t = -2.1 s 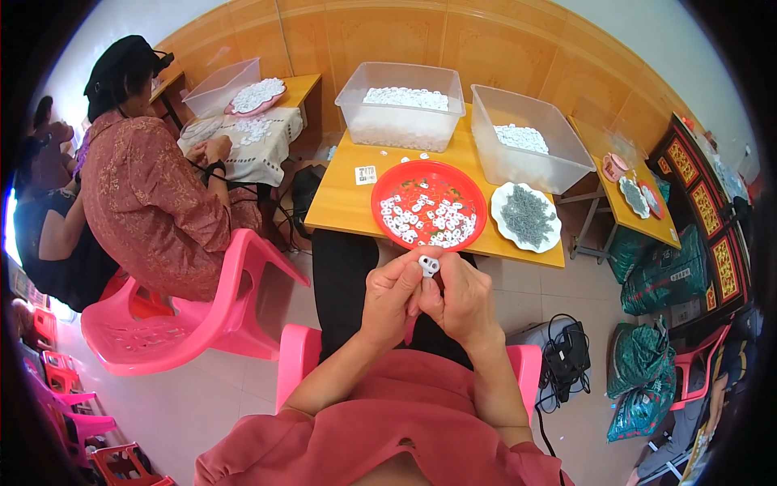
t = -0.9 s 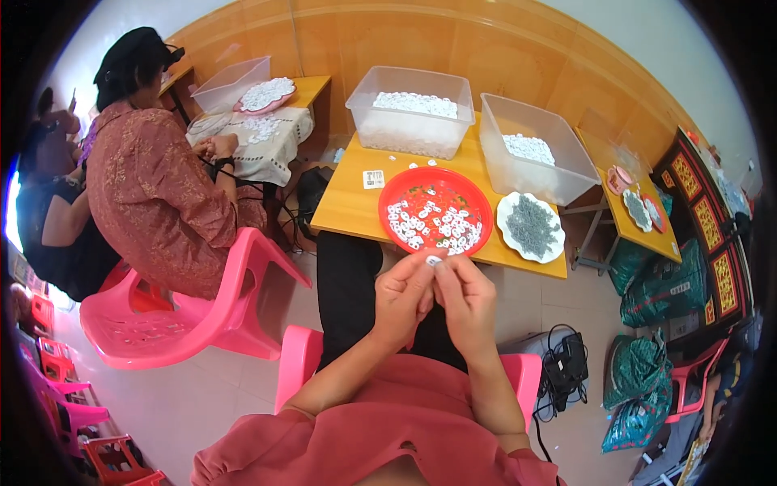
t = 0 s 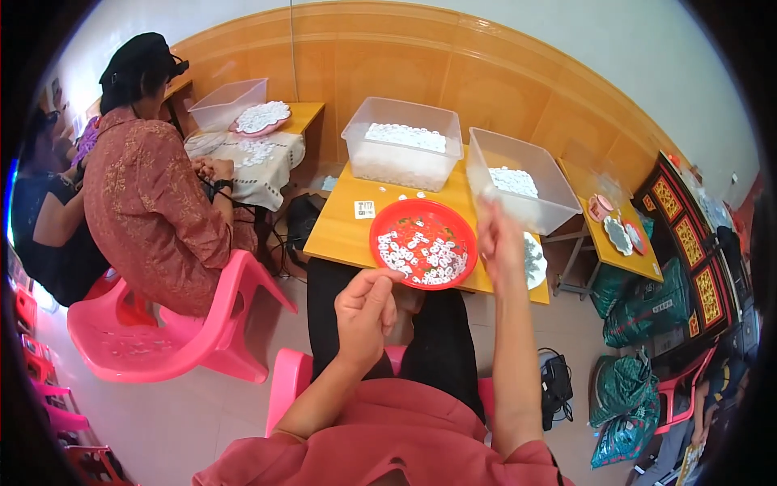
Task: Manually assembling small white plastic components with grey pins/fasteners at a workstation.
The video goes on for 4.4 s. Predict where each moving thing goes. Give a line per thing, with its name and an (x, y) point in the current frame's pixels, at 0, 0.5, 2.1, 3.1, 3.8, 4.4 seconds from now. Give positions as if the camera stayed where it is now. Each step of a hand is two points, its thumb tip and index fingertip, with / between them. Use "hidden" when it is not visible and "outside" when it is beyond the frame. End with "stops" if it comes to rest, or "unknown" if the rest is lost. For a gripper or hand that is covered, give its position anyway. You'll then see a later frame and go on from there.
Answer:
left hand: (383, 289)/(400, 287) (164, 480)/(164, 478) (332, 480)/(500, 419) (440, 354)/(438, 353) (465, 238)/(463, 236) (465, 246)/(465, 239)
right hand: (482, 227)/(469, 232) (414, 315)/(407, 320) (422, 326)/(412, 330) (426, 328)/(419, 334) (436, 331)/(430, 337) (472, 275)/(472, 270)

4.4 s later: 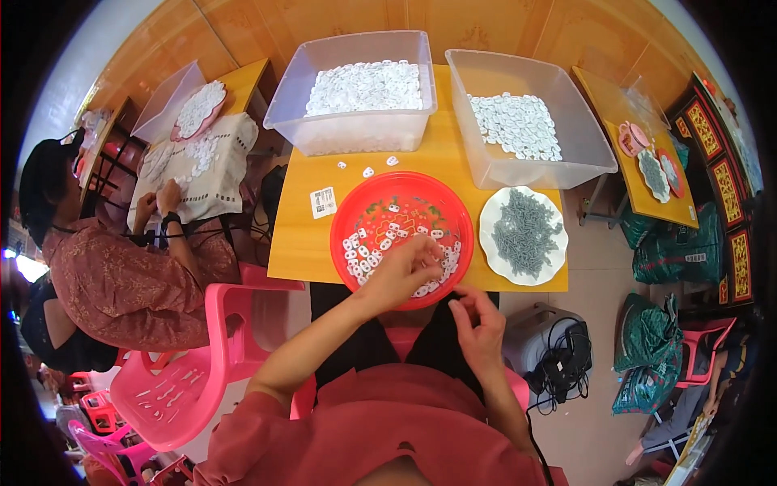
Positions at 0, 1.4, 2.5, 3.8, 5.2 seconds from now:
small white plastic piece with grey pin: hidden (443, 285) (407, 283) (411, 284) (392, 264)
left hand: (440, 275)/(441, 262) (433, 292)/(435, 283) (402, 292)/(409, 274) (408, 294)/(410, 287) (391, 279)/(392, 273)
right hand: (451, 318)/(452, 308) (452, 294)/(453, 289) (421, 298)/(421, 292) (424, 294)/(425, 291) (426, 249)/(424, 241)

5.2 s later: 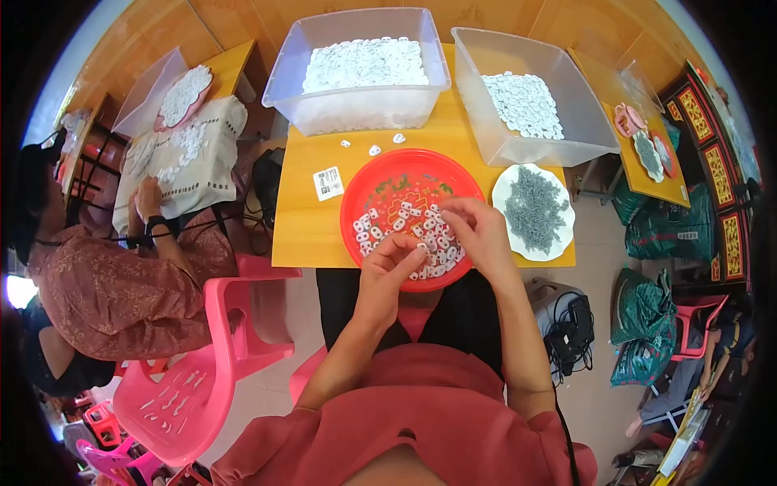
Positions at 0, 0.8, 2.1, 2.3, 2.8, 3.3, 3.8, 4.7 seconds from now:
small white plastic piece with grey pin: (422, 247) (432, 257) (434, 259) (436, 264) (430, 261) (438, 267) (438, 263) (443, 279)
small white plastic cover with holes: hidden (447, 235) (441, 252) (440, 259) (430, 259) (438, 265) (438, 260) (443, 277)
left hand: (423, 262)/(423, 256) (432, 271)/(433, 262) (430, 273)/(430, 262) (436, 278)/(441, 255) (435, 282)/(442, 259) (441, 285)/(452, 262) (433, 274)/(447, 258) (432, 285)/(454, 267)
right hand: (451, 229)/(447, 221) (454, 249)/(450, 232) (451, 267)/(444, 249) (453, 269)/(461, 257) (452, 265)/(451, 259) (452, 271)/(436, 277) (443, 283)/(441, 279) (444, 293)/(455, 292)

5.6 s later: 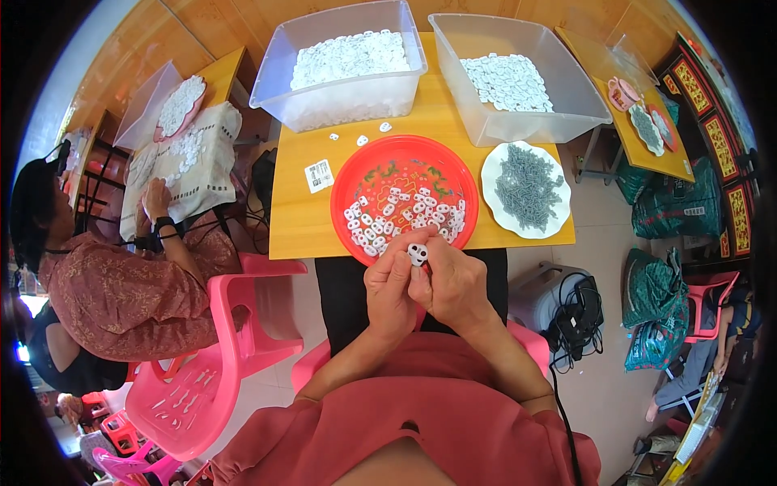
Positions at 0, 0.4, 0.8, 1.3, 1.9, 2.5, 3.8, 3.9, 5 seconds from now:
small white plastic piece with grey pin: (418, 255) (415, 256) (413, 248) (413, 246) (416, 251) (413, 234) (416, 234) (416, 234) (411, 239)
small white plastic cover with holes: (418, 254) (416, 255) (413, 247) (413, 245) (416, 249) (414, 232) (420, 229) (421, 229) (428, 225)
left hand: (400, 260)/(426, 240) (400, 261)/(425, 243) (401, 252)/(423, 241) (397, 254)/(421, 236) (418, 265)/(429, 246) (410, 253)/(409, 240) (414, 248)/(415, 248) stops
right hand: (414, 273)/(430, 266) (412, 276)/(429, 269) (411, 267)/(424, 257) (414, 264)/(422, 263) (435, 256)/(420, 266) (427, 249)/(423, 243) (432, 242)/(428, 241) (433, 241)/(430, 241) (442, 237)/(433, 237)

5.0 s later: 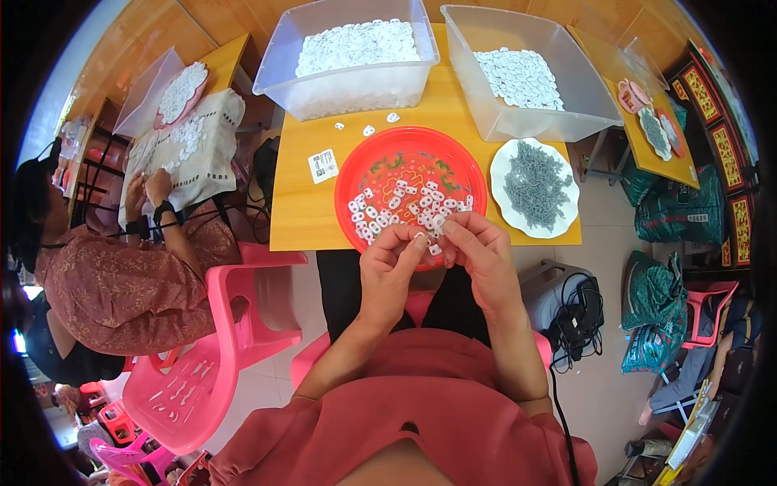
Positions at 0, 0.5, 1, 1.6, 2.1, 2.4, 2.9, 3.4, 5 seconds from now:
small white plastic piece with grey pin: (421, 237) (420, 240) (427, 242) (429, 254) (428, 246) (433, 246) (430, 243) (441, 246) (434, 247)
small white plastic cover with holes: (439, 222) (433, 230) (433, 237) (432, 248) (428, 243) (433, 244) (430, 240) (441, 243) (434, 246)
left hand: (422, 248)/(426, 244) (424, 252)/(423, 249) (426, 257)/(425, 252) (432, 273)/(450, 252) (432, 260)/(442, 242) (435, 262)/(446, 243) (425, 254)/(436, 238) (437, 257)/(447, 241) (422, 251)/(437, 241)
right hand: (454, 236)/(444, 236) (444, 244)/(440, 245) (444, 254)/(440, 254) (446, 259)/(439, 260) (445, 254)/(435, 262) (449, 254)/(443, 264) (442, 263)/(443, 253) (458, 254)/(447, 262) (455, 252)/(438, 258)

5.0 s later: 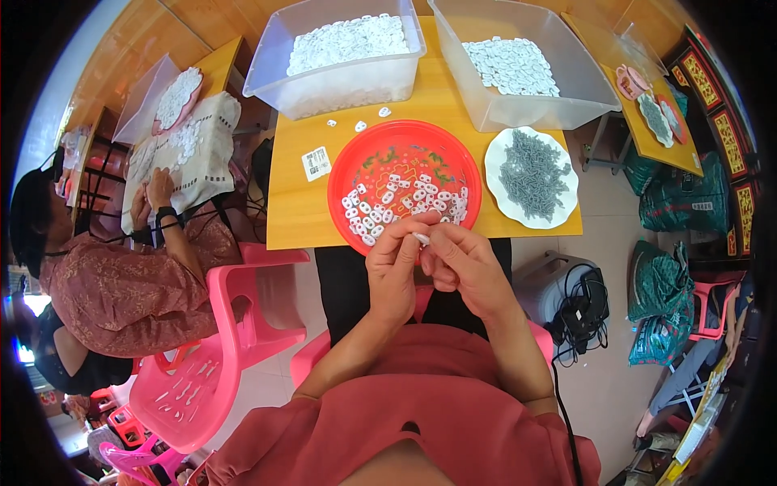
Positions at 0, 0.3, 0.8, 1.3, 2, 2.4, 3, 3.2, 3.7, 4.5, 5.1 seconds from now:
small white plastic piece with grey pin: (421, 239) (424, 249) (422, 241) (427, 251) (422, 258) (420, 256) (468, 214) hidden hidden hidden hidden
small white plastic cover with holes: (421, 238) (424, 248) (422, 240) (427, 250) (422, 256) (420, 255) (469, 212) hidden hidden hidden hidden
left hand: (410, 244)/(425, 234) (419, 256)/(434, 238) (413, 250)/(428, 231) (420, 261)/(441, 239) (410, 265)/(430, 247) (408, 263)/(434, 244) (389, 278)/(405, 266) (397, 291)/(406, 281) (394, 301)/(392, 277) (391, 321)/(388, 312) (329, 297)/(327, 283)
right hand: (443, 244)/(426, 251) (443, 247)/(430, 258) (421, 266)/(426, 246) (422, 271)/(441, 267) (416, 279)/(432, 271) (415, 278)/(430, 273) (464, 243)/(458, 246) (448, 215)/(432, 209) (438, 295)/(436, 298) (429, 356)/(435, 348) (423, 354)/(427, 345)

